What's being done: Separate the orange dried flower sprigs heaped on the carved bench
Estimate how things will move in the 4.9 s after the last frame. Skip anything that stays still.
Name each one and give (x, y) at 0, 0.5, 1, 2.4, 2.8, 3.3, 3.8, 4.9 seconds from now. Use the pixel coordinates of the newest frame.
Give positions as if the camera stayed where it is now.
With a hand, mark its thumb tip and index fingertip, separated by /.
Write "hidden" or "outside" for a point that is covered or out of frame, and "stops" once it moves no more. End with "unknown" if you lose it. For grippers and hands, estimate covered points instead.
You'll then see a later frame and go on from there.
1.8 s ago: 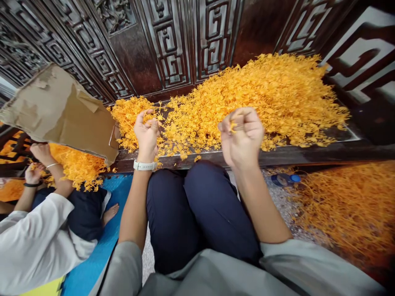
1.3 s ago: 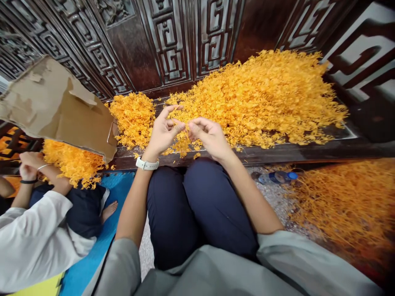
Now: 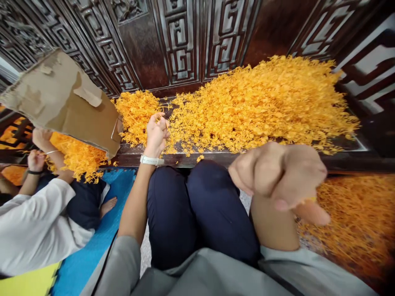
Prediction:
orange flower sprig with curved stem: (160, 117) (176, 125) (159, 126) (133, 53) (155, 69) (167, 77) (154, 88) (362, 95)
left hand: (162, 112)/(159, 114) (178, 110)/(174, 108) (160, 110)/(155, 115) (131, 39)/(125, 41) (165, 66)/(165, 52) (172, 75)/(172, 65) (167, 73)/(168, 82) (202, 134)/(183, 136)
right hand: (290, 186)/(255, 178) (188, 133)/(186, 137) unknown

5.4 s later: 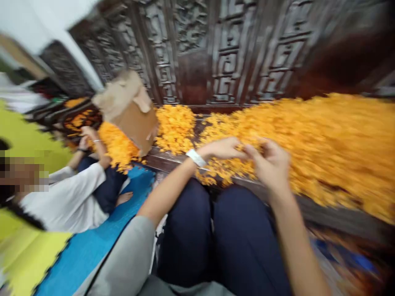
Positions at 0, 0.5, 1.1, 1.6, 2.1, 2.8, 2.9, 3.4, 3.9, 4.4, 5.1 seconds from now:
branched orange flower sprig: (242, 155) (254, 153) (232, 145) (244, 138) (254, 143) (241, 119) (239, 123) (262, 146) (258, 150) (228, 136) (252, 152)
left hand: (247, 162)/(236, 161) (245, 164)/(230, 157) (259, 135)/(233, 136) (268, 118)/(244, 129) (278, 135)/(253, 142) (252, 115)/(243, 126) (250, 114)/(244, 126) (280, 148)/(268, 149) (273, 150)/(257, 154) (248, 133)/(236, 120) (264, 152)/(248, 153)
right hand: (243, 146)/(246, 144) (258, 149)/(264, 154) (259, 131)/(260, 135) (269, 134)/(270, 144) (257, 139)/(266, 154) (333, 166)/(304, 181) (339, 154)/(310, 169) (291, 138)/(274, 151) (278, 135)/(265, 146) (284, 133)/(274, 136) (267, 137)/(257, 142)

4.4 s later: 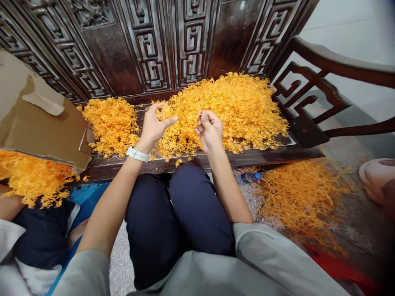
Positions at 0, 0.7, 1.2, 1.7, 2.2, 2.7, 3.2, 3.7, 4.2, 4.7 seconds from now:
branched orange flower sprig: (165, 125) (186, 135) (163, 134) (158, 134) (181, 133) (185, 133) (172, 150) (173, 141) (168, 148) (191, 135)
left hand: (180, 118)/(168, 108) (193, 133)/(184, 136) (171, 127)/(171, 119) (166, 117)/(163, 127) (181, 115)/(176, 127) (195, 117)/(189, 131) (200, 139)/(182, 146) (187, 123)/(180, 133) (183, 121)/(188, 111) (192, 130)/(195, 122)
right hand: (201, 112)/(198, 116) (191, 118)/(188, 125) (200, 121)/(195, 124) (221, 121)/(209, 129) (201, 139)/(194, 151) (197, 125)/(192, 131) (215, 110)/(212, 120) (191, 121)/(184, 119) (240, 112)/(225, 110) (201, 118)/(199, 128)

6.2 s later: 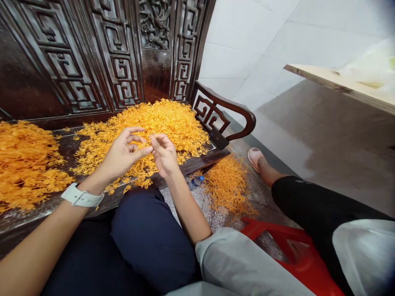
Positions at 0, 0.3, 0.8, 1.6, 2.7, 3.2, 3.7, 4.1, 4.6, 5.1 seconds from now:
branched orange flower sprig: (146, 156) (146, 153) (125, 154) (110, 146) (136, 156) (113, 147) (125, 150) (126, 125) (138, 145) (91, 135)
left hand: (153, 150)/(145, 133) (152, 148)/(144, 152) (125, 135)/(118, 140) (105, 130)/(102, 134) (142, 156)/(137, 157) (117, 141)/(121, 140) (126, 130)/(129, 138) (130, 111)/(138, 113) (137, 127)/(140, 130) (99, 121)/(99, 125)
right hand: (150, 140)/(154, 141) (153, 138)/(157, 143) (156, 142)/(162, 146) (148, 156)/(159, 163) (141, 148)/(147, 139) (145, 151)/(152, 140) (140, 149)/(140, 147) (130, 154)/(137, 161) (139, 153)/(137, 152) (143, 187)/(128, 191)

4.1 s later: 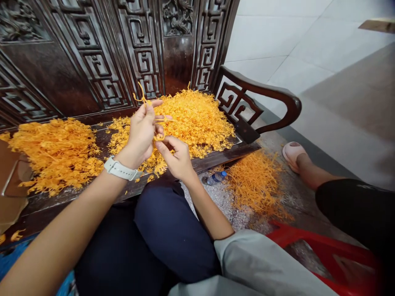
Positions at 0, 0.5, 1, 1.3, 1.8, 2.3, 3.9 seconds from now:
branched orange flower sprig: (152, 117) (161, 136) (121, 127) (126, 110) (138, 113) (112, 116) (111, 111)
small orange floret piece: hidden hidden hidden hidden (163, 155) hidden (217, 199)
left hand: (155, 102)/(162, 104) (160, 118)/(164, 121) (127, 114)/(127, 118) (121, 105)/(128, 113) (138, 112)/(142, 122) (115, 119)/(120, 126) (113, 108)/(119, 122)
right hand: (155, 144)/(161, 152) (163, 144)/(161, 143) (169, 176)/(154, 179) (151, 145)/(150, 145) (157, 143)/(163, 148) unknown

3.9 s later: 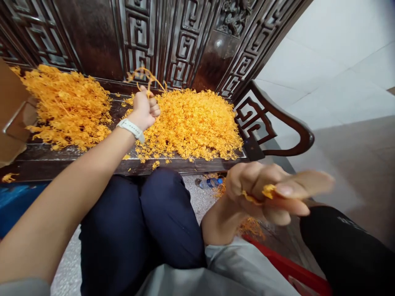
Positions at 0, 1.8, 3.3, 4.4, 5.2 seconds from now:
branched orange flower sprig: (146, 81) (117, 75) (318, 174) hidden hidden
small orange floret piece: (265, 193) (182, 164) hidden hidden hidden
bushy orange flower sprig: hidden hidden hidden (98, 136) (106, 127)
left hand: (148, 79)/(149, 95) (121, 84)/(126, 87) (153, 95)/(157, 107) (92, 146)/(102, 137) (97, 142)/(85, 127)
right hand: (287, 208)/(269, 205) (178, 160)/(175, 167) (252, 150)/(257, 152) (114, 155)/(105, 148) (121, 127)/(126, 128)

